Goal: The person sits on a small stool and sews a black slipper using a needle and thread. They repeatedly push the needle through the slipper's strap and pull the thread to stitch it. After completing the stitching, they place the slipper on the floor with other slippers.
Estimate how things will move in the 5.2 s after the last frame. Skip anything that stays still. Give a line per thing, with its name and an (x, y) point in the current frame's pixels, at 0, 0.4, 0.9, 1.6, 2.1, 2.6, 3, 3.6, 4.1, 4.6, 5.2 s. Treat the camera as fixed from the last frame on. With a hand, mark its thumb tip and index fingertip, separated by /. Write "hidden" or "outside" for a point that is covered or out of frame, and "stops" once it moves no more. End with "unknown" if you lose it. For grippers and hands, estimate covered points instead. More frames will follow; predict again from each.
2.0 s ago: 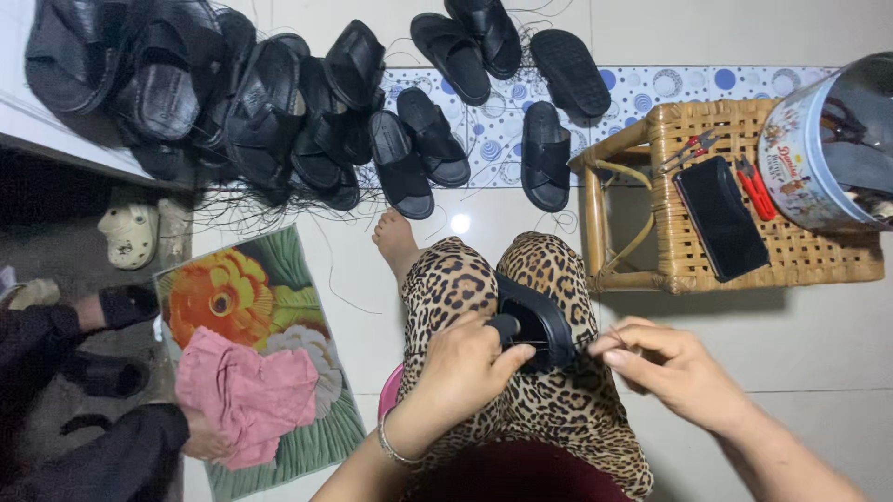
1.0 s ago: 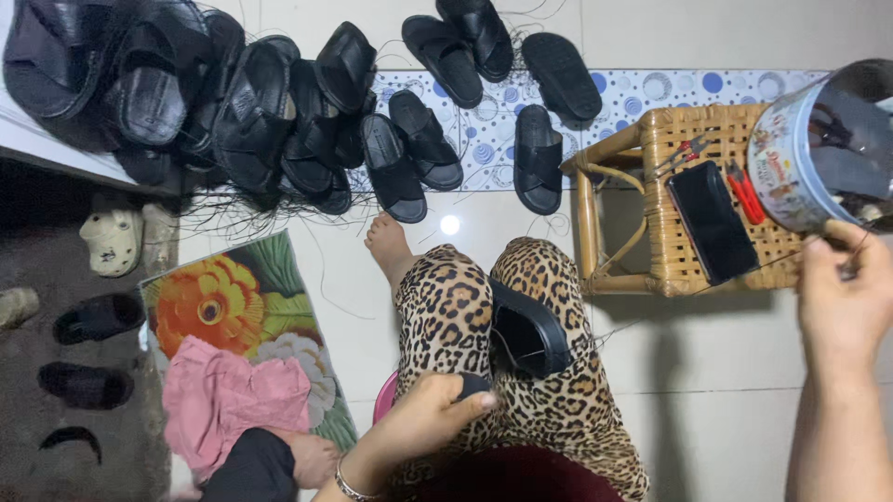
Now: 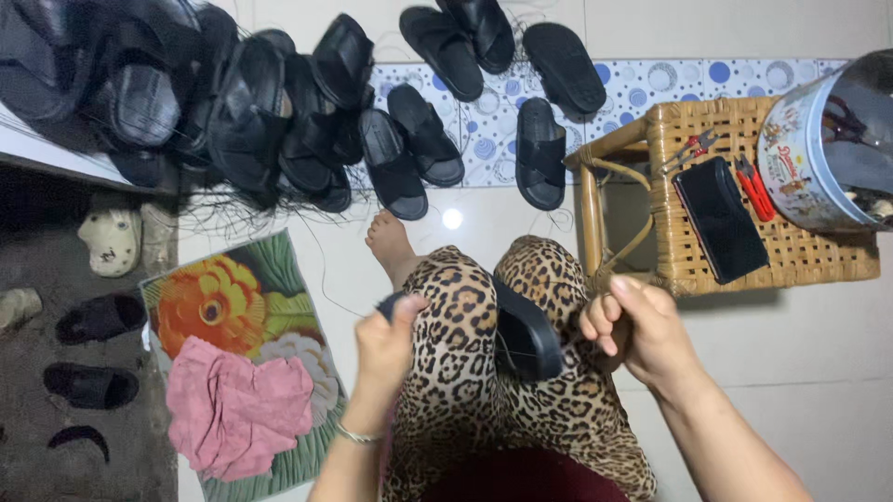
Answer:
sewing awl with dark handle: (611, 328) (633, 337) (577, 350) (558, 344) (562, 350) (678, 358) (606, 386) (648, 345) (705, 304) (588, 359) (599, 320)
black sewing thread: (488, 349) (458, 356) (511, 356) (525, 349) (512, 354) (531, 344) (534, 365) (521, 358) (523, 357) (499, 351) (492, 345)
left hand: (412, 297)/(424, 301) (358, 362)/(345, 348) (516, 362)/(485, 315) (549, 370)/(511, 327) (521, 374)/(531, 371) (490, 336)/(500, 303) (510, 354)/(514, 331) (478, 359)/(489, 339) (486, 374)/(498, 370) (442, 337)/(473, 339) (399, 284)/(425, 283)
right hand: (616, 277)/(613, 318) (623, 332)/(601, 269) (604, 371)/(562, 340) (564, 356)/(586, 347) (576, 358)/(571, 338) (677, 377)/(644, 318) (579, 378)/(546, 369) (608, 338)/(605, 332) (681, 274)/(686, 284) (565, 366)/(541, 337) (597, 268)/(591, 307)

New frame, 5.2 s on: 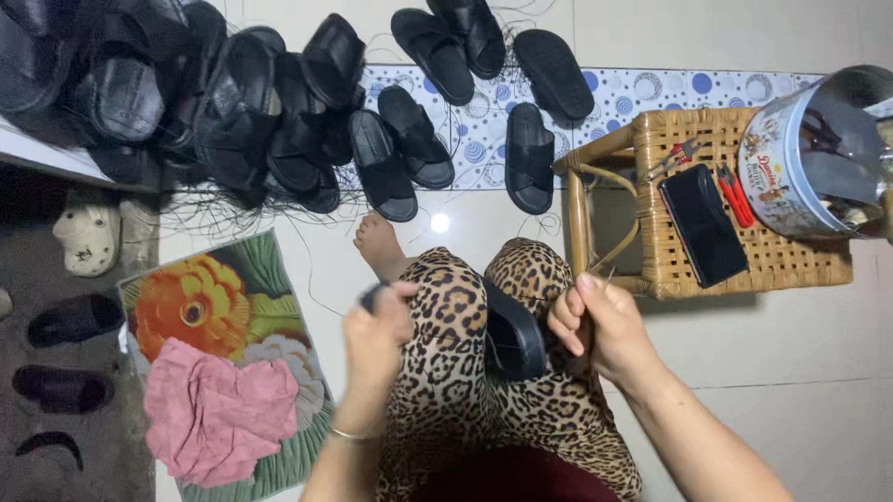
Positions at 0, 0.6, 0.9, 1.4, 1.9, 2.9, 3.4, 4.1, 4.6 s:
black cross-strap slipper: (515, 332) (510, 326) (507, 300) (511, 309) (509, 305) (501, 297) (514, 318) stops
sewing awl with dark handle: (586, 323) (589, 350) (591, 363) (648, 381) (580, 369) (551, 366) (563, 385) (578, 389) (622, 414)
black sewing thread: (481, 349) (415, 352) (396, 385) (425, 352) (526, 370) (486, 375) (465, 377) (555, 390) (566, 396)
left hand: (389, 288)/(415, 288) (278, 361)/(266, 383) (511, 398)/(487, 345) (366, 354)/(350, 339) (540, 390)/(521, 313) (548, 388)/(532, 307) (528, 393)/(511, 418) (543, 396)/(549, 357) (535, 384)/(497, 407)
right hand: (583, 272)/(578, 311) (540, 359)/(527, 305) (560, 347)/(571, 304) (638, 369)/(627, 311) (594, 390)/(559, 359) (567, 374)/(578, 367) (567, 399)/(596, 397) (599, 409)/(578, 371) (596, 393)/(590, 415)

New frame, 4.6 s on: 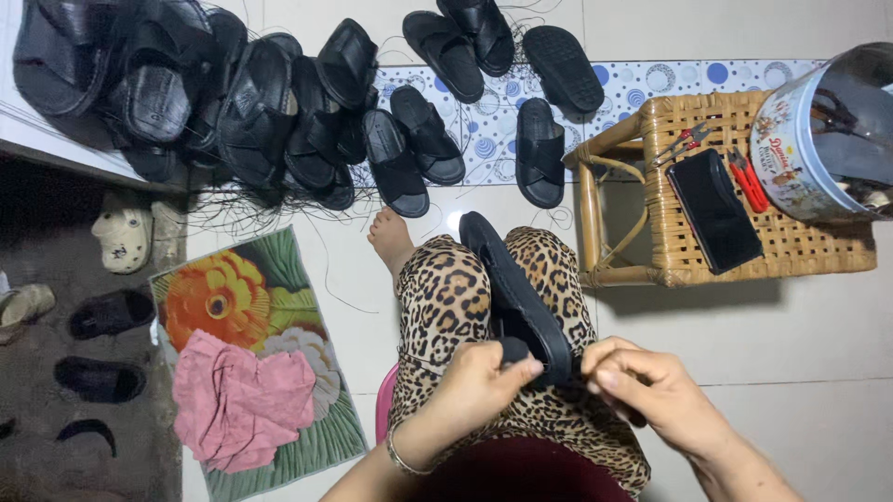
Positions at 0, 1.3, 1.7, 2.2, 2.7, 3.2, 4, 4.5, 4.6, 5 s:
sewing awl with dark handle: (625, 395) (831, 328) (608, 371) (610, 364) (633, 345) (578, 366) (572, 365) (562, 363) (561, 363) (574, 368)
black sewing thread: (569, 376) (513, 350) (521, 371) (542, 361) (491, 365) (504, 364) (466, 360) (442, 357) (526, 362) (547, 368)
left hand: (538, 366)/(500, 388) (362, 315)/(365, 317) (549, 458)/(556, 452) (521, 347)/(486, 371) (442, 368)/(444, 353) (464, 350)/(430, 297) (545, 385)/(525, 312) (503, 370)/(511, 371) (544, 403)/(540, 392) (536, 378)/(543, 351)
right hand: (599, 373)/(594, 396) (820, 299)/(818, 306) (574, 372)/(563, 338) (576, 343)/(605, 370) (600, 354)/(588, 311) (596, 392)/(560, 358) (608, 388)/(566, 363) (573, 374)/(575, 358) (586, 378)/(576, 365) (614, 384)/(574, 359)

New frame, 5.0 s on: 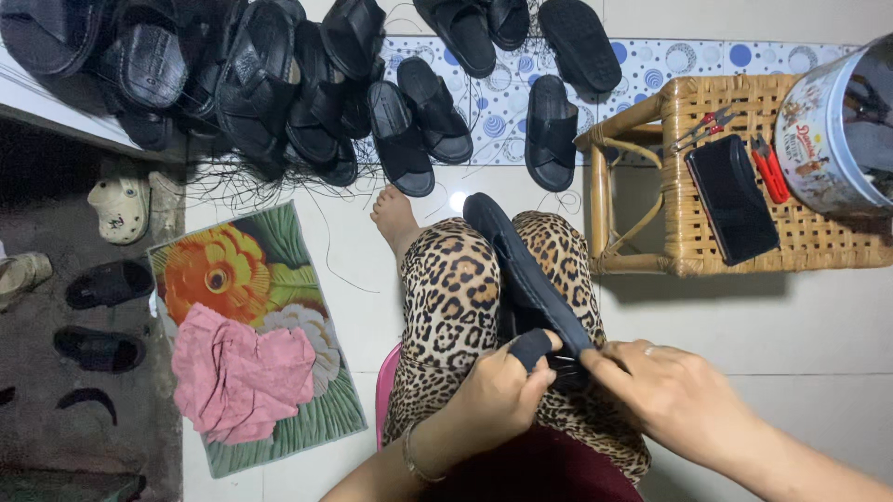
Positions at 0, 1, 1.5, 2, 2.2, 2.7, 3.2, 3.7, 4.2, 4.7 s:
sewing awl with dark handle: (586, 363) hidden hidden hidden (602, 374) (604, 328) (640, 333) (587, 356) (603, 358) (568, 352)
black sewing thread: (561, 363) (538, 359) (541, 386) (541, 360) (489, 338) (470, 339) (505, 361) (509, 355) hidden hidden
left hand: (548, 371)/(557, 344) (527, 368)/(540, 351) (542, 395)/(558, 382) (502, 385)/(520, 395) (456, 334)/(485, 334) (385, 276)/(402, 303) (441, 369)/(432, 360) (479, 330)/(459, 299) (566, 380)/(535, 305) (558, 382)/(532, 303)
right hand: (626, 381)/(587, 354) (557, 368)/(553, 365) (547, 384)/(538, 363) (699, 310)/(707, 277) (576, 378)/(560, 340) (590, 304)/(590, 348) (629, 330)/(612, 280) (607, 378)/(568, 347) (643, 381)/(579, 351) (571, 362)/(574, 350)

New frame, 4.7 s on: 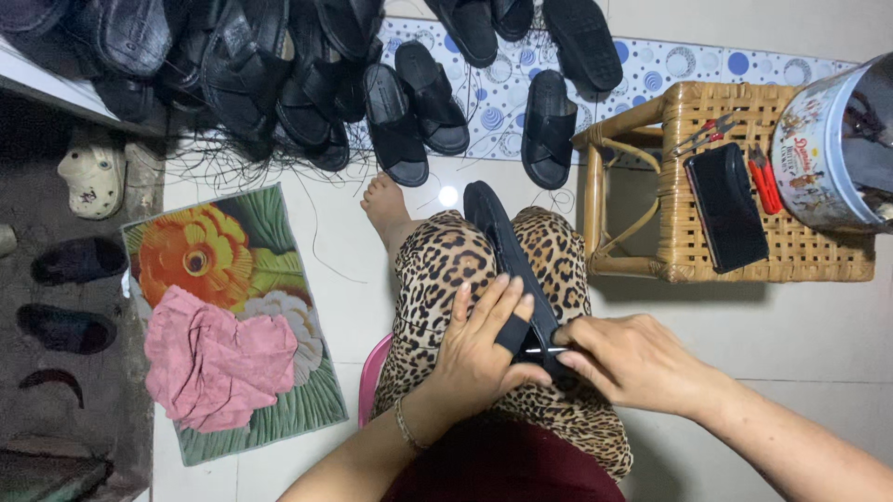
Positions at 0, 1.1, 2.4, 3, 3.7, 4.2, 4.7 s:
black cross-strap slipper: (513, 279) (520, 284) (516, 278) (516, 278) (516, 278) (519, 283) (538, 261)
sewing awl with dark handle: (561, 350) (645, 360) hidden (622, 342) (582, 315) (598, 317) (614, 319)
black sewing thread: hidden (579, 357) (524, 370) (511, 352) (453, 336) (477, 350) (498, 359)
left hand: (552, 381)/(527, 299) (529, 349)/(525, 297) (519, 375)/(527, 361) (459, 360)/(493, 364) (360, 267)/(386, 289) (427, 361)/(412, 372) (411, 357)/(411, 341)
right hand: (564, 360)/(567, 348) (620, 374)/(598, 345) (535, 368)/(535, 373) (583, 336)/(573, 291) (581, 285)/(582, 327) (532, 286)/(535, 256) (576, 315)/(587, 268)

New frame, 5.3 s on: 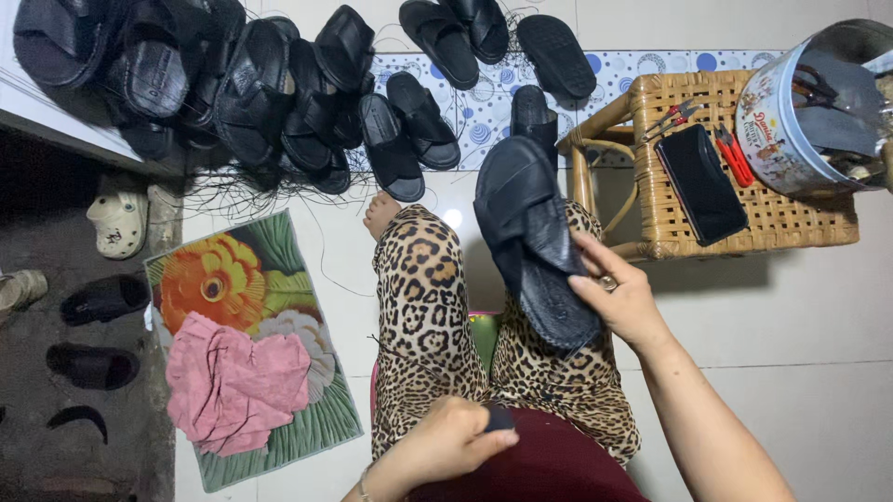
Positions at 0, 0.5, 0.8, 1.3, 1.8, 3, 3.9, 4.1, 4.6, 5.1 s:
black cross-strap slipper: (534, 243) (512, 269) (513, 269) (513, 267) (516, 266) (509, 258) (513, 268) (507, 266) (507, 263) (503, 259)
sewing awl with dark handle: (607, 284) (608, 306) (580, 342) (580, 342) (591, 342) (542, 334) (582, 342) (582, 336) (582, 331) (547, 337)
black sewing thread: (523, 370) (431, 351) (518, 350) hidden hidden hidden hidden (523, 337) hidden hidden
left hand: (516, 438)/(467, 443) (342, 351)/(322, 363) (535, 377)/(505, 303) (552, 363)/(523, 297) (554, 364)/(525, 297) (547, 357)/(522, 281) (531, 348)/(539, 323) (503, 321)/(509, 297) (543, 361)/(518, 292) (542, 352)/(516, 287)
right hand: (573, 281)/(577, 237) (600, 287)/(596, 235) (598, 364)/(562, 337) (591, 356)/(557, 340) (595, 368)/(563, 339) (561, 341)/(560, 338) (611, 362)/(565, 334) (614, 355)/(579, 326) (584, 359)/(552, 335) (577, 353)/(568, 343)

